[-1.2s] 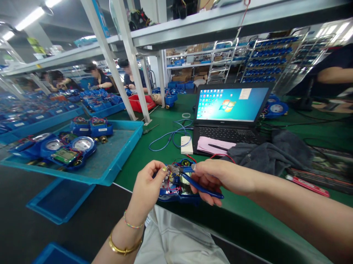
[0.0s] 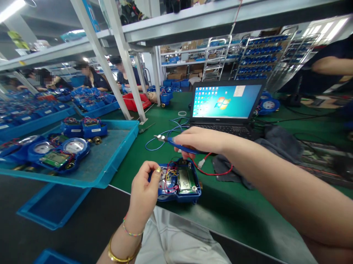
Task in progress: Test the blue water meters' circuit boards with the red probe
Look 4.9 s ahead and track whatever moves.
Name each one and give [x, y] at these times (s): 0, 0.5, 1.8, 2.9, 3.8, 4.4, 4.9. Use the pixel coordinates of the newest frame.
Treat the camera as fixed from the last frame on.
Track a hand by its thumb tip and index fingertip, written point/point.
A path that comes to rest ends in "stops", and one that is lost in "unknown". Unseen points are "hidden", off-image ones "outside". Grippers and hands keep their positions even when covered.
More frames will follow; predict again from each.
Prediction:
blue-handled cutting pliers: [176, 144] [152, 152] stops
blue water meter: [176, 182] [179, 181] [174, 173] [179, 179] [177, 176] [176, 181] [177, 183]
red probe with grey tip: [205, 159] [205, 159] [212, 166] [206, 166] [214, 163] [202, 174] [201, 185]
left hand: [160, 171]/[159, 173] [181, 187]/[175, 166] [200, 176]/[203, 185] [185, 192]/[183, 162] [152, 173]/[157, 184] [190, 200]/[179, 162] [191, 206]/[180, 171]
right hand: [171, 145]/[178, 157] [177, 134]/[178, 137] [210, 174]/[216, 164] [198, 171]/[197, 169] [205, 166]/[205, 164] [193, 180]/[191, 178] [192, 190]/[189, 188]

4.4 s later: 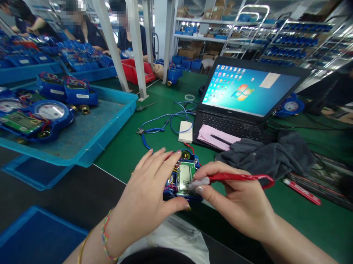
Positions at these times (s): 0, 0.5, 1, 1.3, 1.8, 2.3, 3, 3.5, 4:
red probe with grey tip: [212, 178] [207, 191] [206, 192] [206, 192] [204, 193] [203, 194] [202, 192] stops
left hand: [186, 201]/[182, 155] [187, 209]/[180, 165] [186, 209]/[180, 165] [187, 209]/[180, 166] [188, 208]/[181, 166] [189, 207]/[180, 166] [186, 205]/[180, 166] stops
right hand: [198, 183]/[196, 181] [193, 195]/[192, 193] [193, 194]/[189, 194] [192, 193]/[188, 192] [191, 194]/[185, 196] [191, 195]/[186, 197] [189, 192]/[186, 195] [189, 191]/[187, 194] [190, 194]/[187, 195]

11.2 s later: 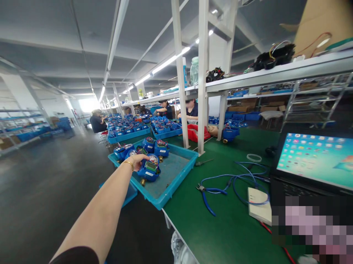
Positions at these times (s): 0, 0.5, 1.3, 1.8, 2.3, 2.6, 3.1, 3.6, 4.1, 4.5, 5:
blue-handled cutting pliers: [208, 195] [208, 195] [208, 195] [208, 195] [208, 195] [208, 195] [208, 195] [209, 190] [247, 183] [297, 229] outside
blue water meter: [149, 169] [153, 170] [221, 214] [252, 258] outside outside outside outside outside outside outside
left hand: [151, 160]/[150, 164] [150, 160]/[151, 164] [204, 197]/[209, 200] outside [250, 240]/[238, 246] [244, 227]/[236, 240] [247, 237]/[239, 241] [235, 234]/[235, 239] [236, 238]/[235, 245] [229, 228]/[232, 240] [228, 231]/[230, 239]

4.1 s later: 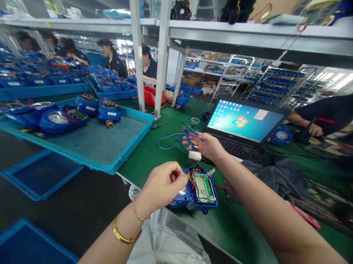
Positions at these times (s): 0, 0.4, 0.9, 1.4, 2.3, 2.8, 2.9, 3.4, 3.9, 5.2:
blue-handled cutting pliers: [191, 138] [224, 158] [207, 190] [207, 188] [208, 186] [192, 148] [181, 147] [170, 147] stops
blue water meter: [192, 189] [190, 192] [187, 196] [188, 196] [190, 197] [191, 192] [192, 193] [193, 189] [202, 188] [202, 189]
red probe with grey tip: [213, 171] [213, 171] [213, 171] [213, 171] [213, 171] [213, 171] [213, 171] [215, 169] [230, 164] [247, 176]
left hand: [183, 177]/[181, 182] [179, 173]/[180, 180] [177, 175]/[179, 179] [180, 181]/[181, 182] [178, 178]/[181, 183] [178, 177]/[180, 183] [179, 175]/[180, 181] [174, 165]/[176, 172] [204, 181]/[208, 177] [172, 174]/[171, 190]
right hand: [192, 136]/[184, 135] [246, 170]/[215, 155] [218, 196]/[205, 205] [210, 191]/[204, 199] [204, 189]/[203, 198] [184, 154]/[186, 157] [175, 145]/[178, 147] [211, 167]/[210, 167] [227, 166]/[221, 163] [237, 178]/[236, 175]

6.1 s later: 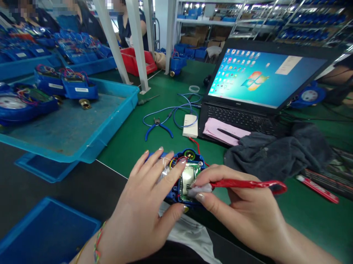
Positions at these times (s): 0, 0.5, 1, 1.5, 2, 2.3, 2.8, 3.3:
red probe with grey tip: [214, 186] [211, 191] [209, 192] [207, 190] [204, 189] [203, 191] [201, 195] [201, 195]
left hand: [178, 201]/[186, 166] [171, 202]/[186, 170] [171, 201]/[187, 171] [170, 200]/[187, 170] [170, 198]/[186, 170] stops
right hand: [199, 190]/[196, 189] [195, 191]/[192, 190] [195, 192]/[192, 191] [194, 190]/[192, 190] [194, 191]/[194, 193] [193, 193]/[193, 196] [192, 193]/[189, 197] [191, 195]/[186, 198]

